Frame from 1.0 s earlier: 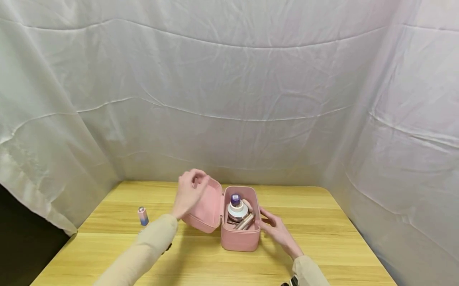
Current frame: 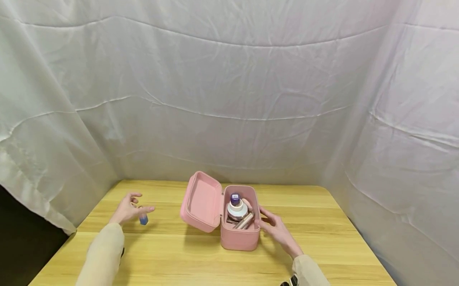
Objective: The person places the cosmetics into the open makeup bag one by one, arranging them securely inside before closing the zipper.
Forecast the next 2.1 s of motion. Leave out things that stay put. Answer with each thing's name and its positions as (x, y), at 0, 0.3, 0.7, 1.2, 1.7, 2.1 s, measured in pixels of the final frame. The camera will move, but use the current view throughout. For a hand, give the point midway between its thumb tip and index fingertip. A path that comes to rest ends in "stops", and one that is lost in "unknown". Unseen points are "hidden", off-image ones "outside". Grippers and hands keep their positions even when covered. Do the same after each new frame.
pink and blue cosmetic tube: (143, 216) (143, 216) (142, 216) (144, 210) (157, 188) (165, 178)

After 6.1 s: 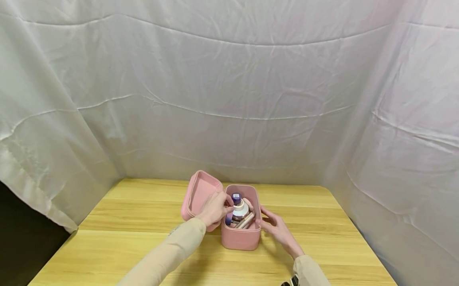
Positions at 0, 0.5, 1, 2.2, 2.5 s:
left hand: (234, 207) (233, 204) (230, 198) (191, 195) (194, 194)

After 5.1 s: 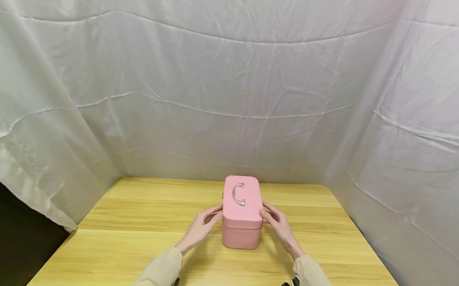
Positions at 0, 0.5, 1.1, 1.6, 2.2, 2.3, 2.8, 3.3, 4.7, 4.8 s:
left hand: (224, 210) (224, 213) (225, 212) (222, 215) (222, 218) (222, 221) (225, 231) (230, 235) (232, 218) (230, 212)
right hand: (262, 206) (256, 210) (253, 215) stops

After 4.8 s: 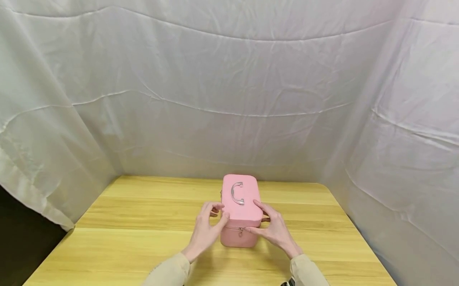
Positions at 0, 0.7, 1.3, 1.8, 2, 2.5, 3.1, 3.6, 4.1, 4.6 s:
pink makeup bag: (240, 211) (240, 210) (229, 211) stops
left hand: (229, 211) (227, 204) (217, 206) stops
right hand: (251, 214) (250, 214) (239, 216) (240, 212) (245, 214) (236, 237) (229, 237) (233, 241) (235, 239) (247, 236)

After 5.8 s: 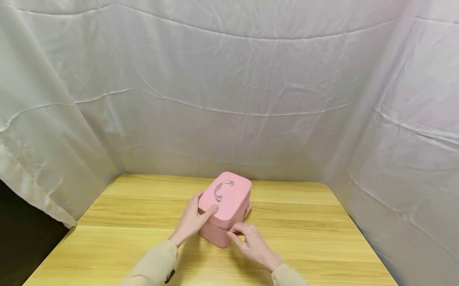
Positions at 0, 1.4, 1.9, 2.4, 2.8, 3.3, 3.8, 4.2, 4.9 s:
left hand: (210, 198) (210, 199) (210, 197) (214, 203) (214, 204) (213, 204) (208, 203) (204, 199) (201, 198)
right hand: (229, 235) (241, 230) (239, 231) (237, 231) (236, 230) (239, 231) (242, 228) stops

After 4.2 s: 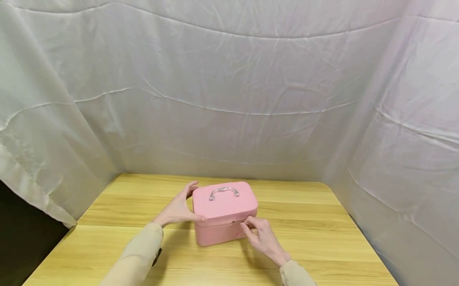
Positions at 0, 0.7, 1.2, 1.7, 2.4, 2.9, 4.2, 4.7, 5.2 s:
left hand: (204, 199) (201, 198) (204, 199) (204, 198) (204, 194) (204, 193) (198, 192) (199, 193) (204, 195)
right hand: (244, 228) (243, 229) (242, 230) (241, 230) (241, 231) (255, 229) (242, 231) (234, 233) (229, 234)

